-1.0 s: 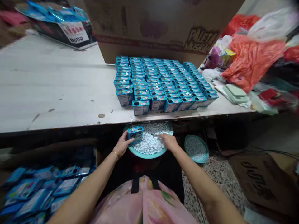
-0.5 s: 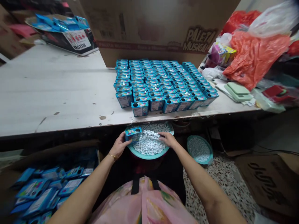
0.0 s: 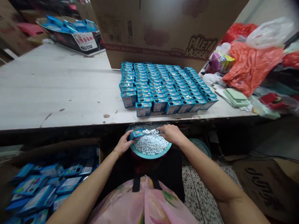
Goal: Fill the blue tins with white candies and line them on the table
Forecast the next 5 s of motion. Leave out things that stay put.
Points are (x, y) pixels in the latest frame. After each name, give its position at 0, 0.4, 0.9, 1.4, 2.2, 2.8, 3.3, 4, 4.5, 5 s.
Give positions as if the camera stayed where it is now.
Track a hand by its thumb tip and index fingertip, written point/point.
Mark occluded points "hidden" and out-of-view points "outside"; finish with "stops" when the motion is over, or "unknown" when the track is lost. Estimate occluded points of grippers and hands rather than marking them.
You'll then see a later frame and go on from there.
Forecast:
metal scoop: (151, 131) (151, 132) (156, 129) (158, 133) (159, 140) (163, 138) (162, 137) (162, 137) (170, 143) (157, 137)
blue candy tin: (136, 134) (137, 135) (137, 134) (137, 134) (128, 106) stops
blue candy tin: hidden hidden hidden hidden hidden hidden (100, 173) (89, 173) (110, 175) (122, 146)
left hand: (135, 139)/(135, 131) (135, 140)/(135, 132) (134, 140)/(134, 132) (136, 139)/(134, 131) (128, 118)/(121, 112) (86, 137)/(79, 135) (99, 169)/(96, 170) (79, 174)/(87, 166) (101, 186)/(112, 168) (124, 150)/(122, 143)
right hand: (161, 134)/(157, 130) (160, 132)/(157, 131) (166, 133)/(161, 127) (167, 139)/(165, 132) (168, 146)/(164, 140) (170, 147)/(169, 141) unknown

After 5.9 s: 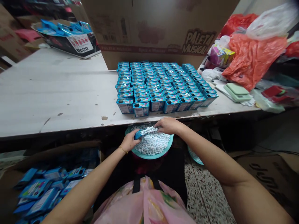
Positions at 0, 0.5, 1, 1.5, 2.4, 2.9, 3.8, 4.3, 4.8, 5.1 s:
metal scoop: (150, 130) (151, 129) (165, 132) (158, 137) (149, 130) (149, 128) (158, 135) (154, 131) (147, 131) (156, 129)
blue candy tin: (137, 135) (139, 133) (138, 132) (142, 134) (137, 133) (138, 132) (145, 134) (135, 134) (137, 135) (138, 133)
left hand: (141, 139)/(141, 132) (141, 138)/(141, 130) (140, 137)/(139, 131) (142, 136)/(142, 131) (140, 137)/(140, 130) (141, 137)/(141, 129) (145, 136)/(144, 131) (136, 139)/(135, 132) (140, 139)/(140, 131) (139, 139)/(139, 132)
right hand: (159, 132)/(155, 128) (159, 129)/(156, 126) (171, 134)/(169, 131) (158, 139)/(157, 135) (157, 131)/(154, 127) (158, 128)/(156, 127) (159, 139)/(156, 135) (163, 135)/(160, 130) (156, 131)/(153, 129) (166, 131)/(162, 128)

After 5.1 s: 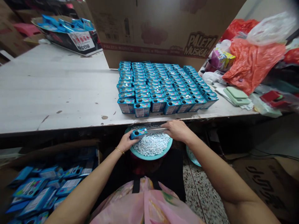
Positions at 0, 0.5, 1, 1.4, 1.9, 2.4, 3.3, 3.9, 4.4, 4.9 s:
metal scoop: (157, 130) (157, 137) (155, 131) (147, 132) (154, 128) (162, 132) (157, 138) (159, 146) (160, 145) (162, 144)
blue candy tin: (138, 134) (143, 135) (136, 135) (137, 135) (137, 134) (133, 134) (126, 111) stops
blue candy tin: hidden hidden hidden hidden hidden hidden hidden (61, 195) (78, 178) (72, 175)
left hand: (139, 140)/(139, 132) (144, 136)/(143, 132) (137, 139)/(136, 132) (139, 139)/(140, 131) (138, 139)/(138, 131) (129, 140)/(133, 131) (118, 117)/(107, 105) (62, 197)/(56, 197) (79, 176)/(80, 168) (68, 175)/(71, 173)
right hand: (166, 132)/(163, 130) (157, 140)/(156, 136) (163, 136)/(159, 130) (156, 133)/(153, 130) (163, 131)/(159, 126) (172, 138)/(169, 133) (165, 144)/(162, 139) (166, 152)/(165, 149) unknown

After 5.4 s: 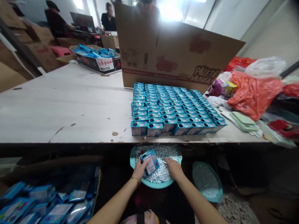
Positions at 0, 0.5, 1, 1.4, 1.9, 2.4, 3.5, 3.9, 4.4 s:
metal scoop: (164, 162) (167, 160) (166, 155) (161, 154) (170, 153) (164, 159) (161, 154) (175, 157) (166, 158)
blue candy tin: (150, 162) (148, 159) (148, 156) (150, 155) (151, 152) (154, 157) (150, 155) (149, 155) (154, 157)
left hand: (148, 159)/(147, 154) (148, 159)/(147, 154) (151, 161)/(149, 153) (152, 161)/(152, 152) (152, 158)/(151, 150) (154, 155)/(151, 151) (153, 160)/(153, 152) (151, 158)/(149, 150) (155, 155)/(153, 151)
right hand: (168, 164)/(165, 160) (166, 162)/(164, 157) (175, 161)/(171, 155) (171, 156)/(168, 153) (181, 157)/(176, 152) (165, 162)/(163, 157) (171, 155)/(168, 153) (183, 161)/(179, 156) (167, 162)/(164, 156)

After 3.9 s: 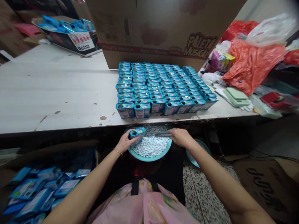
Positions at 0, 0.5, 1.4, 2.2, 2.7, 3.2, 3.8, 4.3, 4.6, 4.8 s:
metal scoop: (162, 135) (156, 137) (148, 133) (154, 137) (153, 133) (147, 134) (159, 133) (156, 138) (154, 134) (150, 134)
blue candy tin: (137, 135) (143, 137) (139, 136) (140, 136) (132, 135) (138, 137) (139, 138) (139, 136) (134, 135) (136, 138)
right hand: (169, 138)/(166, 134) (157, 140)/(155, 136) (157, 134)/(152, 129) (156, 141)/(155, 137) (160, 138)/(158, 133) (156, 135)/(152, 131) (170, 135)/(166, 131) (156, 141)/(154, 137) (162, 138)/(158, 133) (159, 137)/(156, 132)

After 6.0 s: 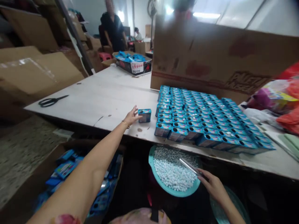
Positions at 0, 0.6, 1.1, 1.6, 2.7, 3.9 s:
metal scoop: (189, 166) (190, 170) (192, 174) (181, 165) (185, 159) (183, 164)
blue candy tin: hidden hidden (110, 158) (167, 163) (171, 156) (170, 156)
left hand: (140, 114)/(137, 107) (118, 163)/(118, 158) (113, 158)/(110, 157) (166, 158)/(165, 155) (174, 162)/(174, 155) (172, 155)/(169, 150)

